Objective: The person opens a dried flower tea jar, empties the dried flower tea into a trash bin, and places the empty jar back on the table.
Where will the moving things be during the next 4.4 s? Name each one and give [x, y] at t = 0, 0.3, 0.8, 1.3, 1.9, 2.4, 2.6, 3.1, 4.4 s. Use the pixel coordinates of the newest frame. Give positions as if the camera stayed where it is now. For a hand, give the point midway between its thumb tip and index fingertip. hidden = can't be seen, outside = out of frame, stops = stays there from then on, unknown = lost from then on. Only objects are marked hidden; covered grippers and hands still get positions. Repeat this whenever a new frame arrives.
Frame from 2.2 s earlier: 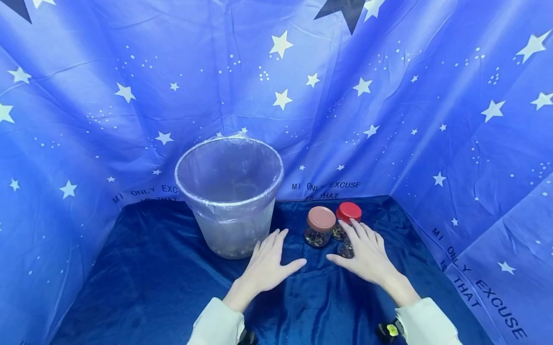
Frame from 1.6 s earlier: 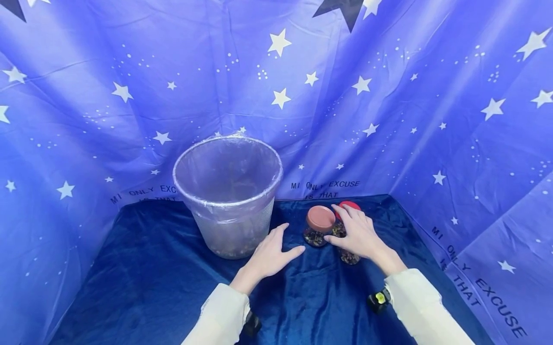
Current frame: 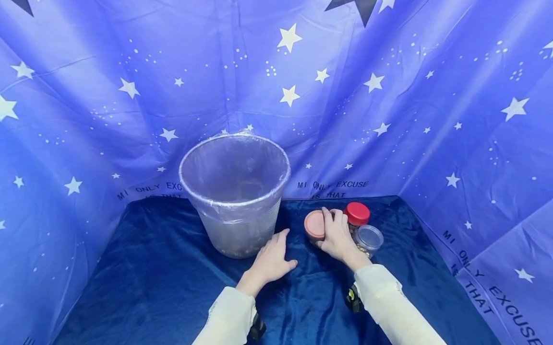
clear jar of dried flower tea: [319, 239] [318, 239] [319, 238] [321, 236] [320, 238] [318, 243] [317, 246] [312, 251] [299, 270]
pinkish-brown jar lid: [315, 224] [312, 227] [310, 231] [308, 235] [307, 239] [305, 244] [303, 246] [297, 251] [280, 265]
left hand: [300, 245] [303, 241] [311, 233] [318, 239] [316, 242] [314, 245] [312, 247] [307, 252] [293, 266]
right hand: [328, 225] [325, 229] [323, 233] [325, 236] [322, 238] [320, 241] [320, 244] [315, 249] [302, 271]

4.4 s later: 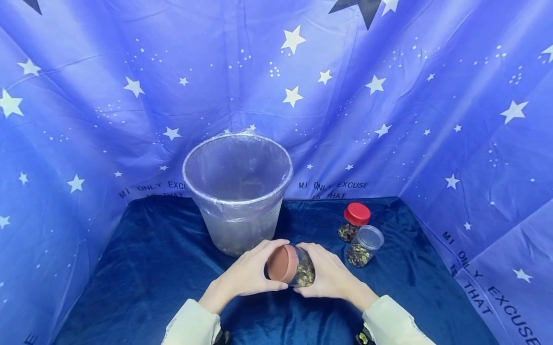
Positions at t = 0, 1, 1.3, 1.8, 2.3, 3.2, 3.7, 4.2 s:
clear jar of dried flower tea: [302, 268] [297, 285] [296, 281] [298, 278] stops
pinkish-brown jar lid: [283, 264] [279, 281] [279, 276] stops
left hand: [295, 264] [294, 283] [295, 276] [297, 272] [296, 282] [294, 280] [295, 274] [293, 267]
right hand: [303, 270] [296, 286] [295, 283] [298, 281] stops

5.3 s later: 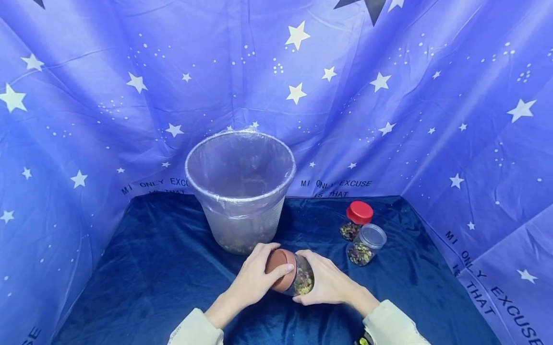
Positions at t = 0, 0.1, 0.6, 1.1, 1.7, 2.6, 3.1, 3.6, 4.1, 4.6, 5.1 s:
left hand: [293, 257] [294, 254] [297, 277] [292, 280] [297, 277] [301, 262] [298, 271] [294, 272] [296, 271] [298, 263] [297, 260]
right hand: [302, 279] [301, 279] [302, 280] [305, 277] [305, 278] [306, 273] [308, 274] [308, 276] [309, 275] stops

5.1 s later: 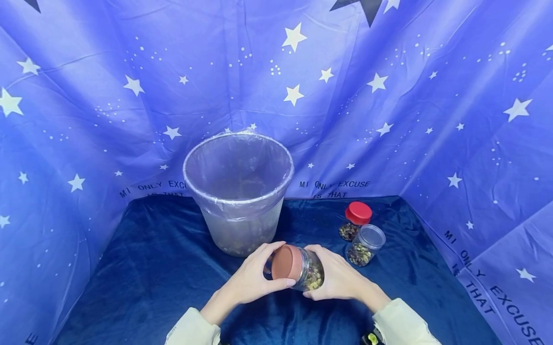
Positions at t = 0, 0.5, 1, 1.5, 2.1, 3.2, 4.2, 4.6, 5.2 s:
clear jar of dried flower tea: [310, 270] [310, 269] [313, 266] [319, 261] [323, 260] stops
pinkish-brown jar lid: [287, 265] [283, 262] [279, 252] [280, 249] [283, 243] [288, 248] [290, 259] stops
left hand: [296, 261] [293, 259] [289, 250] [291, 247] [293, 242] [302, 250] [306, 262] [306, 261] [305, 266]
right hand: [310, 273] [315, 272] [320, 271] [327, 266] [331, 265] [331, 260] stops

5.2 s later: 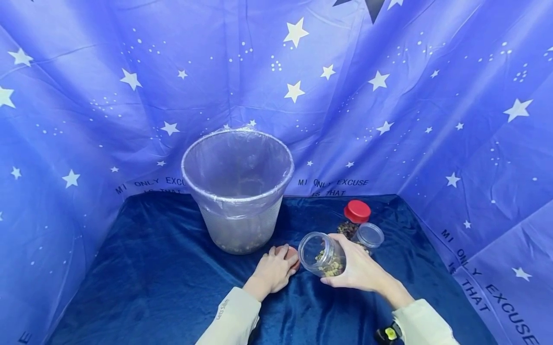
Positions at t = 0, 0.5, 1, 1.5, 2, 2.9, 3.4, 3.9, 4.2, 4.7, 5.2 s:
clear jar of dried flower tea: [322, 255] [323, 256] [322, 254] [323, 251] [323, 248] [329, 238] [332, 235] [333, 230] [334, 230] [334, 225] [332, 215]
left hand: [303, 264] [304, 266] [302, 270] [304, 269] [303, 265] [294, 241] [292, 236] [293, 231] [286, 225] [273, 210] [249, 185]
right hand: [331, 259] [331, 260] [331, 258] [331, 255] [331, 252] [336, 243] [338, 240] [340, 235] [342, 233] [341, 230] [339, 220]

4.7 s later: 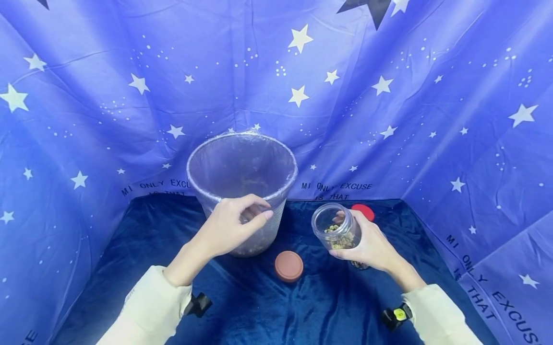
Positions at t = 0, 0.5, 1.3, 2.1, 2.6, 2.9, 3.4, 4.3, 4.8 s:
clear jar of dried flower tea: [337, 228] [336, 219] [333, 209] [330, 209] [329, 205] [327, 194] [327, 175] [308, 158] [302, 156]
left hand: [277, 212] [253, 187] [211, 163] [193, 158] [192, 168] stops
right hand: [345, 233] [342, 223] [340, 212] [337, 212] [335, 207] [334, 197] [337, 178] [320, 160] [314, 156]

